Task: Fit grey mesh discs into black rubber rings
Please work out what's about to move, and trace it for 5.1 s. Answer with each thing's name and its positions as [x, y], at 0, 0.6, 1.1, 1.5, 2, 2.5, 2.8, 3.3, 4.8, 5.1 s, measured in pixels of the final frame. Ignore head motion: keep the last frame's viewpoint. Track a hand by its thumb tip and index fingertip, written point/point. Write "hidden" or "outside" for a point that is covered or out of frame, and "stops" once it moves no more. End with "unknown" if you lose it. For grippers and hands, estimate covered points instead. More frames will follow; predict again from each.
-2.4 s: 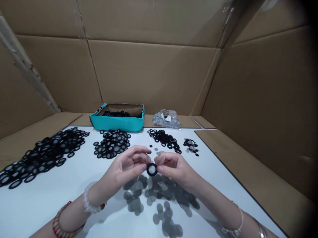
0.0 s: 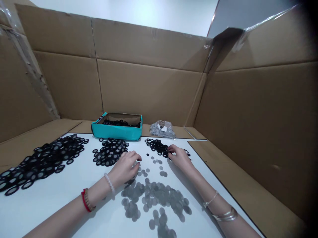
black rubber ring: hidden [167, 151] [147, 164] [144, 160] [145, 164] [146, 165] [145, 163] [148, 164] [147, 163] [147, 166]
grey mesh disc: hidden hidden hidden [150, 181] [149, 166] [148, 168] [147, 166] [148, 165] [147, 163] [147, 167]
left hand: [138, 163]/[142, 163] [140, 164]/[143, 166] [148, 163]/[147, 164] [144, 159]/[143, 159] [147, 164]/[146, 162] [148, 165]/[148, 162] [146, 162]/[148, 160] [150, 168]/[150, 163] [149, 162]/[147, 161] [148, 167]/[149, 168]
right hand: [171, 154]/[167, 150] [169, 153]/[166, 149] [150, 172]/[148, 164] [152, 186]/[148, 182] [151, 170]/[150, 164] [149, 174]/[150, 166] [148, 175]/[147, 169] [148, 165]/[154, 169] [149, 166]/[153, 169] [150, 167]/[153, 172]

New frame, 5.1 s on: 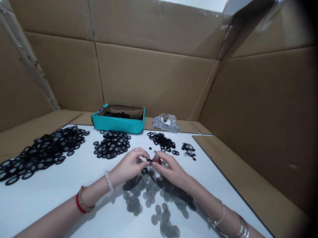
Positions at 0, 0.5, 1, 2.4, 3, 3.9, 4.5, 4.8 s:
left hand: [151, 161]/[152, 162] [152, 158]/[152, 161] [153, 158]/[154, 159] [152, 158]/[152, 161] [153, 159]/[155, 152] [152, 156]/[152, 152] [148, 158]/[152, 161] [151, 156]/[151, 161]

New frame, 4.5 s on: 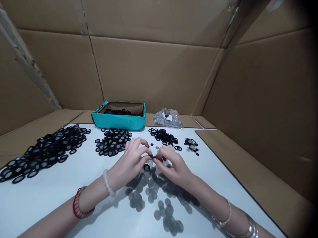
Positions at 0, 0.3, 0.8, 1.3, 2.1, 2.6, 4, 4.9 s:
black rubber ring: [152, 157] [152, 154] [154, 155] [152, 157] [151, 154] [152, 158] [154, 150] [133, 143]
grey mesh disc: [152, 157] [152, 154] [154, 155] [152, 157] [151, 154] [152, 158] [154, 150] [133, 143]
left hand: [148, 155]/[153, 158] [152, 153]/[152, 158] [154, 154]/[157, 161] [151, 156]/[153, 159] [150, 153]/[151, 155] [151, 156]/[153, 159] [146, 150]/[154, 141] [120, 137]/[120, 139]
right hand: [155, 158]/[160, 166] [155, 158]/[156, 159] [156, 155]/[161, 162] [155, 159]/[161, 166] [154, 157]/[158, 164] [153, 161]/[161, 166] [158, 151]/[158, 157] [150, 181]/[149, 171]

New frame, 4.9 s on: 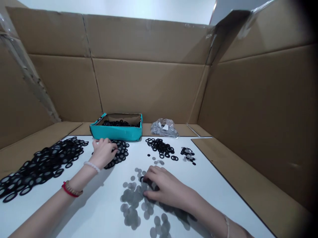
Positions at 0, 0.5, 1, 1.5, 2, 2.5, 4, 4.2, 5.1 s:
black rubber ring: [130, 154] [119, 150] stops
grey mesh disc: [130, 154] [119, 150] stops
grey mesh disc: hidden hidden hidden [149, 172] [148, 165] stops
left hand: [118, 148]/[117, 150] [149, 150]/[149, 150] [155, 145]/[154, 146] [158, 144]/[155, 144] [146, 160]/[146, 166] [145, 166]/[143, 166] [146, 166]/[143, 162] [145, 165]/[141, 161] [146, 167]/[147, 171]
right hand: [146, 194]/[145, 183] [150, 193]/[146, 189] [153, 186]/[151, 185] [150, 173]/[148, 176] [147, 166]/[149, 169] [146, 169]/[148, 172] [148, 166]/[150, 170] stops

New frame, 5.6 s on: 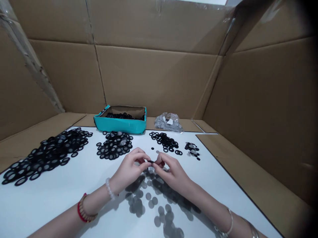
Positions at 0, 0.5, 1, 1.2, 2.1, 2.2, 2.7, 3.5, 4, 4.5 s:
black rubber ring: [151, 162] [151, 159] [152, 159] [151, 161] [151, 158] [151, 159] [151, 158] [150, 157] [151, 160] [152, 155]
grey mesh disc: [151, 163] [151, 160] [152, 159] [151, 161] [151, 159] [151, 159] [151, 158] [150, 158] [151, 161] [152, 155]
left hand: [150, 162]/[152, 164] [151, 159]/[154, 158] [152, 158]/[153, 160] [150, 159]/[153, 161] [149, 158]/[152, 158] [149, 159]/[152, 160] [150, 158]/[151, 159] [151, 158]/[153, 158] [151, 159]/[151, 164] [151, 156]/[152, 158]
right hand: [155, 163]/[161, 169] [154, 162]/[155, 166] [153, 162]/[155, 166] [153, 164]/[158, 170] [153, 161]/[155, 166] [152, 162]/[155, 167] [153, 161]/[155, 166] [154, 160]/[156, 165] [155, 163]/[162, 170] [156, 156]/[158, 162]

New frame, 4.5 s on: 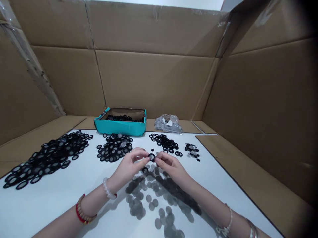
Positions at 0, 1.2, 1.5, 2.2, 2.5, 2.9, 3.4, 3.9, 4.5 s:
right hand: [155, 158]/[158, 164] [152, 163]/[155, 164] [153, 163]/[157, 165] [154, 158]/[155, 164] [153, 159]/[154, 165] [155, 159]/[154, 165] [154, 161]/[158, 158] [153, 160]/[153, 162] [155, 164]/[159, 172]

